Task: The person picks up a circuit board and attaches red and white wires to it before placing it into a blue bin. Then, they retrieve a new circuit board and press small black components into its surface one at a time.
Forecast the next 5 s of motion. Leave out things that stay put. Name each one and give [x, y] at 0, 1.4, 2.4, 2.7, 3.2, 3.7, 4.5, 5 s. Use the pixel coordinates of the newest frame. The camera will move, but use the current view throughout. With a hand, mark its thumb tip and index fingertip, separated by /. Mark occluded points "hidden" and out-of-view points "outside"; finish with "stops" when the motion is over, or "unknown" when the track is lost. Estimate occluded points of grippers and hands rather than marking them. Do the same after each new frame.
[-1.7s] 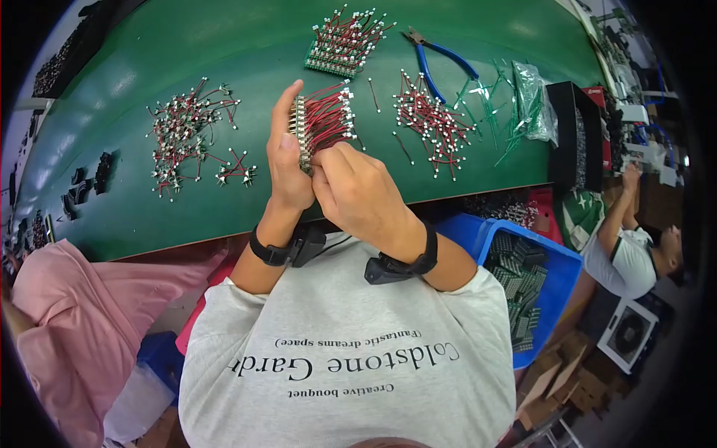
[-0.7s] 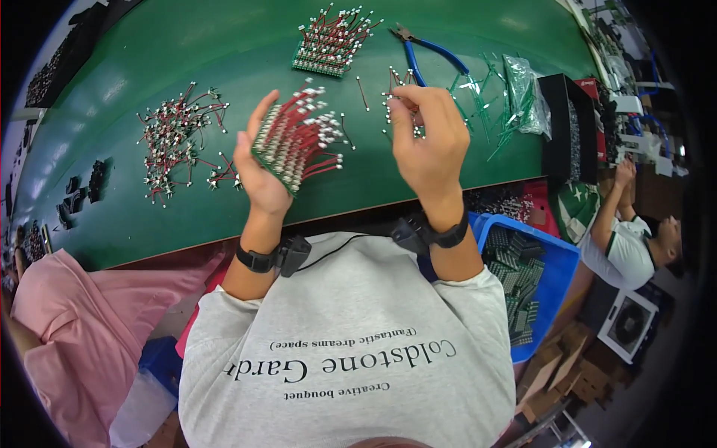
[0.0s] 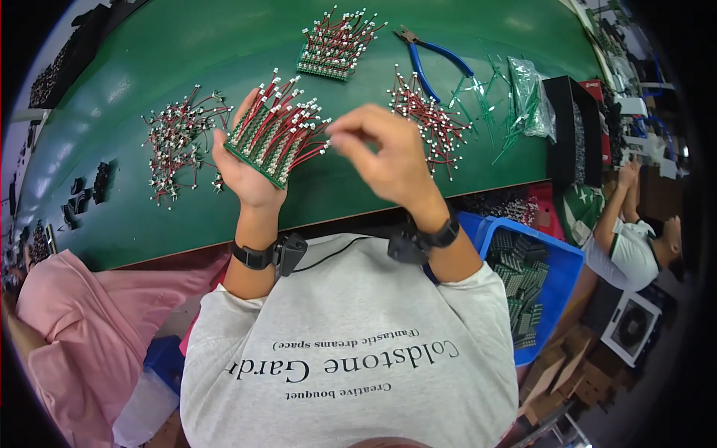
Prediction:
green circuit board with red wires: [267, 141] [285, 139] [271, 150] [281, 154] [302, 164] [311, 147] [233, 110] [259, 79]
left hand: [215, 129]/[260, 93] [233, 135]/[264, 88] [216, 132]/[273, 90] [228, 129]/[294, 94] [247, 127]/[303, 112] [263, 141]/[283, 108] [215, 115]/[214, 98] [248, 84]/[230, 68]
right hand: [342, 135]/[334, 127] [313, 185]/[315, 180] [340, 153]/[345, 135] [351, 151]/[338, 151] [338, 169]/[325, 159] [341, 154]/[332, 151] [374, 176]/[360, 177] [384, 183]/[372, 189]

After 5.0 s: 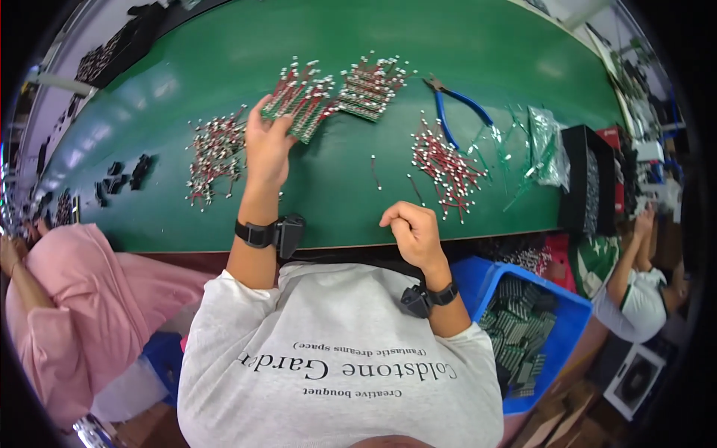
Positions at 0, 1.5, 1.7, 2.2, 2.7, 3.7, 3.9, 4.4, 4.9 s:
green circuit board with red wires: [297, 110] [270, 156] [284, 149] [301, 112] [303, 105] [320, 114] stops
green circuit board with white sockets: hidden hidden hidden hidden hidden hidden hidden [568, 314] [472, 223]
left hand: [287, 114]/[273, 96] [240, 155]/[260, 133] [252, 146]/[274, 126] [287, 122]/[287, 101] [288, 116]/[267, 99] [292, 137]/[290, 118] [291, 148]/[291, 127] [371, 182]/[380, 151] [474, 215]/[489, 185]
right hand: [398, 218]/[387, 222] [377, 213]/[371, 211] [373, 212]/[368, 212] [369, 213]/[367, 212] [384, 222]/[385, 213] [503, 304]/[525, 311] [505, 306]/[526, 308] [562, 304]/[573, 319] [450, 256]/[499, 202]

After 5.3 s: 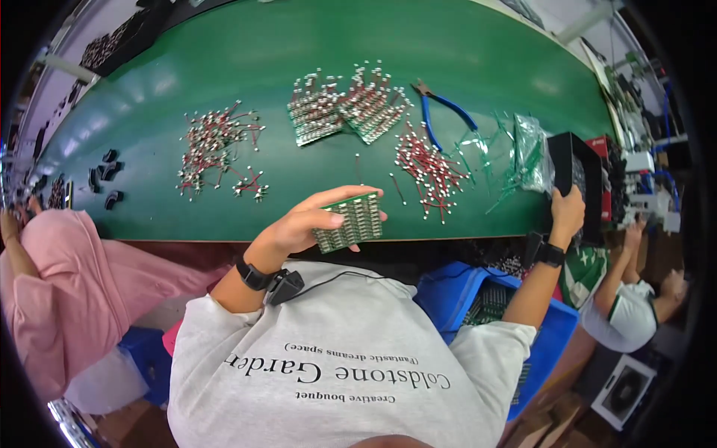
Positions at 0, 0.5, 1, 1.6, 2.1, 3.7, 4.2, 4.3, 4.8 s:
green circuit board with white sockets: [350, 222] [264, 206] [222, 210] [282, 201] [282, 206] [271, 205] [259, 201] stops
black box of small black components: [576, 183] [593, 196] [384, 179] [335, 190] stops
left hand: [343, 218]/[380, 193] [228, 203]/[283, 159] [159, 225]/[234, 137] [235, 203]/[307, 148] [252, 219]/[315, 171] [214, 218]/[294, 156] [187, 212]/[276, 146] [192, 217]/[277, 148] [185, 204]/[274, 150]
right hand: [559, 189]/[577, 186] [582, 219]/[592, 227] [421, 254]/[418, 250] [341, 213]/[336, 195] [315, 194]/[318, 189] [310, 201]/[313, 192] [308, 207]/[310, 190] [307, 206]/[308, 192] [327, 207]/[324, 190]

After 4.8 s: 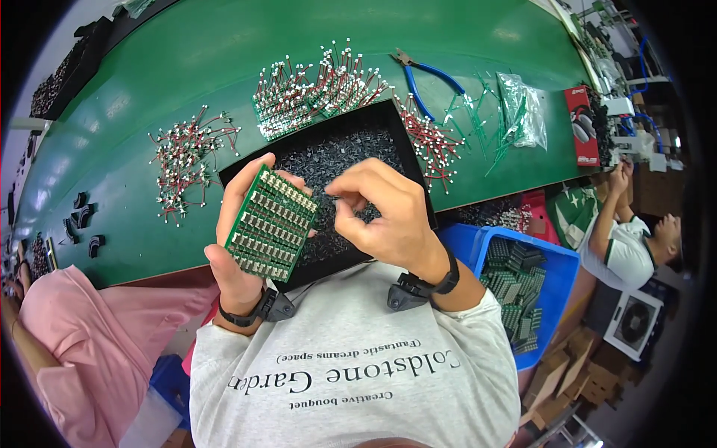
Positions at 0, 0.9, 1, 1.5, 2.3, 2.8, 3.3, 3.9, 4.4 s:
green circuit board with white sockets: [271, 223] [279, 227] [272, 226] [290, 239] [286, 235] [284, 233] [281, 226] [279, 229] [298, 232]
left hand: [190, 255]/[266, 156] [228, 276]/[277, 161] [208, 274]/[271, 160] [240, 314]/[272, 170] unknown
right hand: [337, 206]/[333, 190] [328, 212]/[324, 204] [328, 213]/[324, 202] [294, 233]/[303, 225] [306, 234]/[306, 220] [311, 232]/[311, 222] [318, 224]/[316, 216] [338, 221]/[334, 212] [317, 229]/[321, 223]

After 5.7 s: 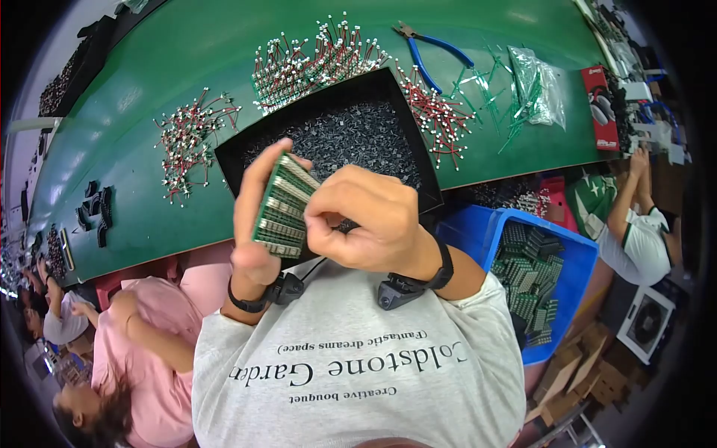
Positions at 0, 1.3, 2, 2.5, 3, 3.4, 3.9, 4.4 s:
green circuit board with white sockets: [286, 206] [273, 203] [272, 204] [265, 199] [286, 182] [287, 198] [303, 205] [294, 204]
left hand: [230, 277]/[278, 139] [205, 286]/[262, 133] [196, 285]/[258, 135] [181, 279]/[246, 133] [276, 222]/[248, 118] [293, 270]/[261, 123] [321, 283]/[288, 136] [311, 282]/[276, 132]
right hand: [308, 214]/[308, 205] [303, 212]/[301, 201] [305, 218]/[304, 210] [314, 220]/[311, 209] [304, 232]/[287, 181] [303, 255]/[286, 212] [313, 230]/[307, 223] [305, 231]/[296, 218]

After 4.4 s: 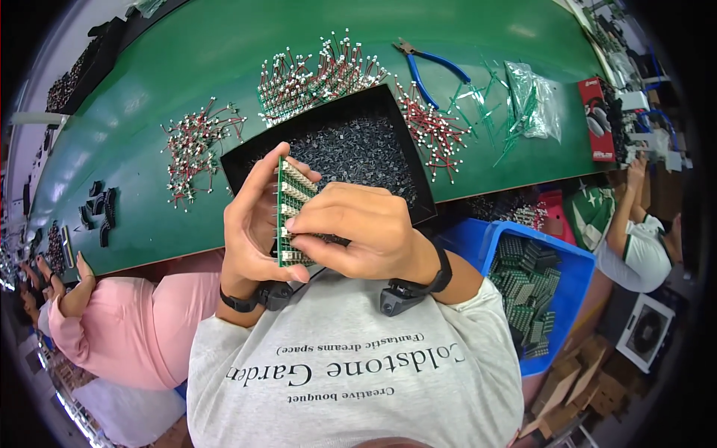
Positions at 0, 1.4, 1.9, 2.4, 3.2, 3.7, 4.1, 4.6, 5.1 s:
green circuit board with white sockets: [295, 211] [268, 208] [282, 206] [281, 211] [271, 207] [268, 204] [267, 206] [289, 182] [277, 184]
left hand: [308, 285]/[279, 143] [267, 277]/[245, 136] [284, 287]/[255, 135] [282, 296]/[258, 141] [279, 287]/[246, 138] [278, 281]/[242, 138] [271, 280]/[238, 138] [280, 246]/[242, 139] [235, 184]/[291, 139]
right hand: [304, 236]/[296, 223] [323, 230]/[320, 219] [308, 244]/[298, 225] [307, 245]/[303, 237] [310, 247]/[305, 233] [310, 243]/[308, 233] [314, 245]/[312, 236] [320, 216]/[310, 180] [323, 186]/[320, 157]

